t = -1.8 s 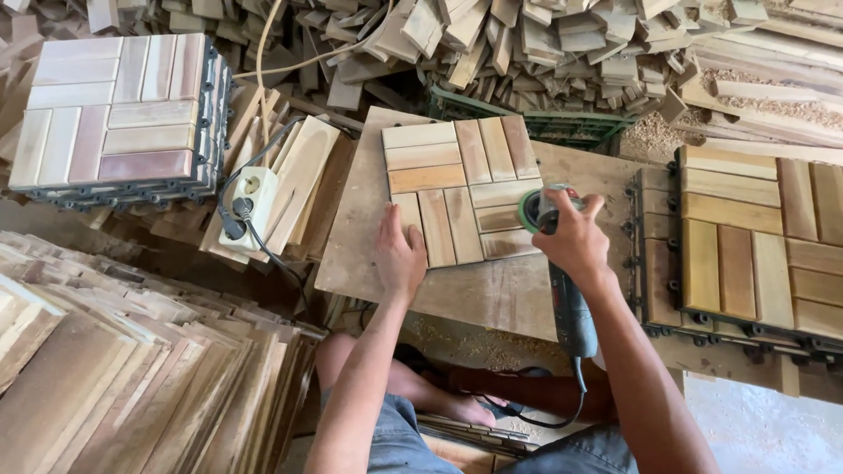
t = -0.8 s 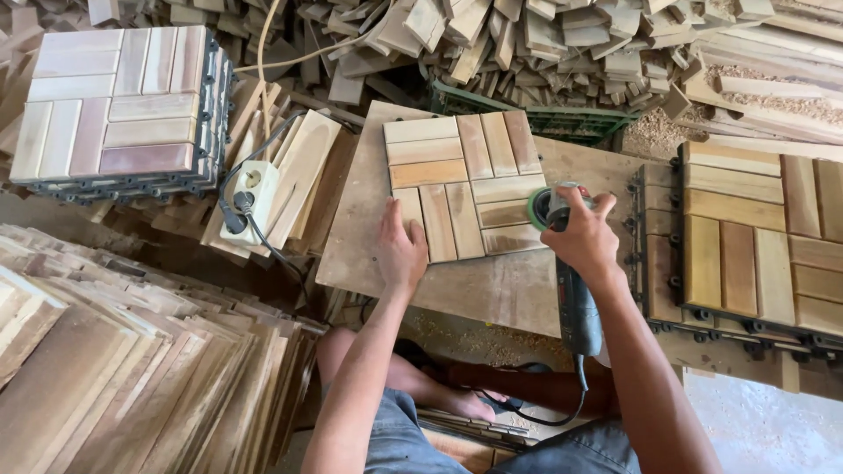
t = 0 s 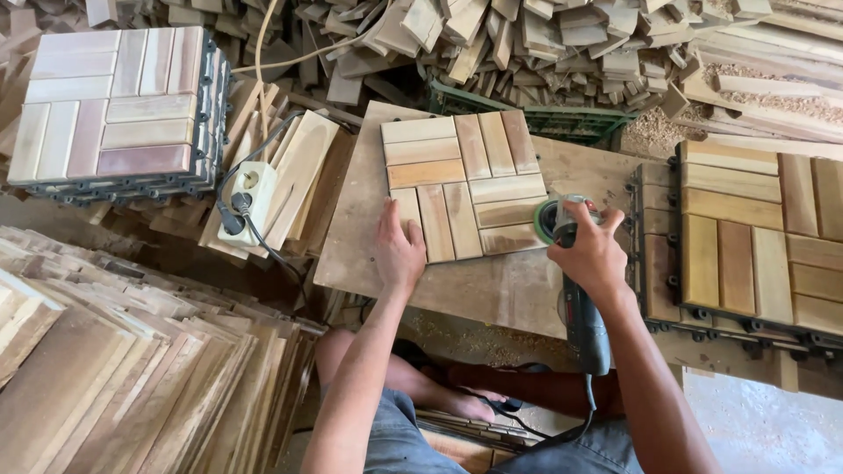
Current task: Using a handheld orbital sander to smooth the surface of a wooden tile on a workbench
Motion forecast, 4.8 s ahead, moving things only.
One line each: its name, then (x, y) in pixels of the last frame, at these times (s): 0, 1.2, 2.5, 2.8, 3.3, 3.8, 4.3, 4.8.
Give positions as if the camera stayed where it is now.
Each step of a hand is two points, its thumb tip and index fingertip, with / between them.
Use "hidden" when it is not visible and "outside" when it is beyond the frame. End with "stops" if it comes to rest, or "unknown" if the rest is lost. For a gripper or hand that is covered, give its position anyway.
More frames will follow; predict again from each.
right hand: (556, 253)/(568, 209) (504, 276)/(504, 232) (553, 259)/(563, 217) (525, 268)/(534, 224) (537, 265)/(544, 220) (519, 269)/(524, 222) (545, 260)/(554, 216) (517, 269)/(521, 224)

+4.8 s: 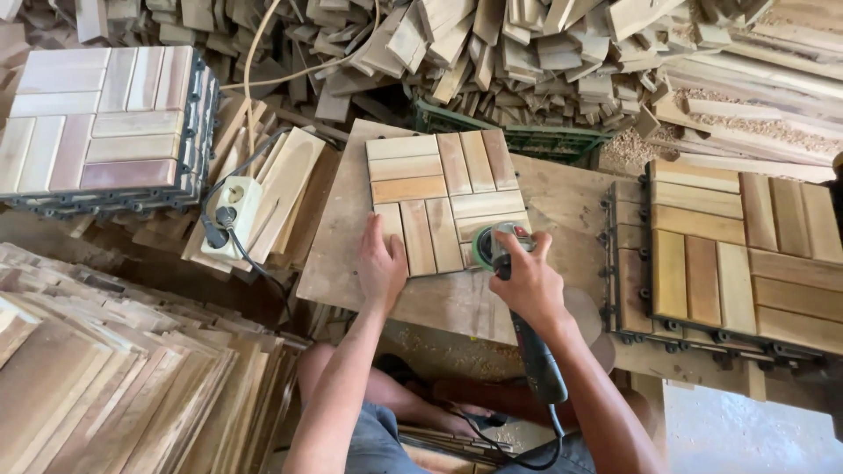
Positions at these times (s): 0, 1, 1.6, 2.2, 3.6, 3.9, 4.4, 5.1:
right hand: (497, 281)/(501, 237) (500, 280)/(503, 237) (501, 278)/(508, 236) (518, 278)/(525, 235) (531, 272)/(537, 231) (526, 269)/(533, 230) (478, 284)/(476, 239) (510, 272)/(514, 229)

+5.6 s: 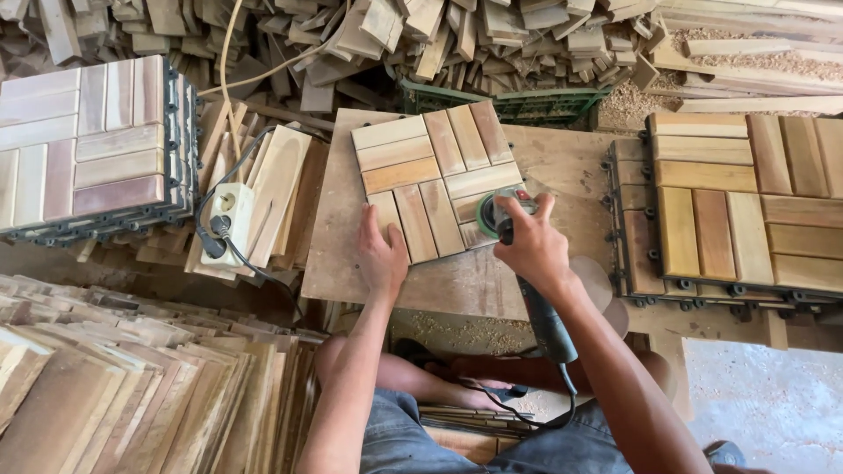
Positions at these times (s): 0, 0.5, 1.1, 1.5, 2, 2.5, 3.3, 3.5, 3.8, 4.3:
right hand: (505, 247)/(502, 203) (506, 247)/(505, 204) (506, 244)/(506, 200) (471, 261)/(462, 217) (507, 242)/(506, 198) (510, 228)/(513, 184) (526, 212)/(531, 170) (507, 214)/(509, 173) (456, 227)/(448, 185) (530, 215)/(533, 173)

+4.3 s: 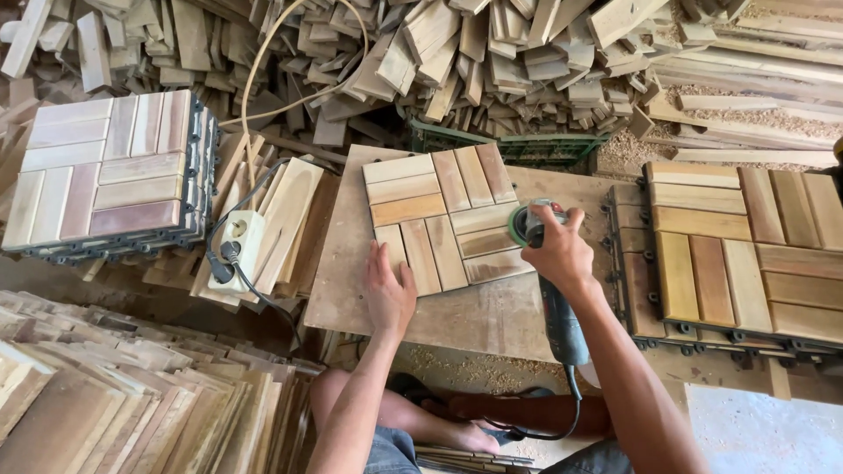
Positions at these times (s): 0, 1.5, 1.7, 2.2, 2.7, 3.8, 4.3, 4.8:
right hand: (531, 253)/(534, 212) (477, 245)/(471, 205) (512, 237)/(513, 199) (478, 246)/(477, 207) (513, 233)/(516, 197) (462, 249)/(459, 212) (493, 246)/(492, 208) (529, 243)/(535, 205)

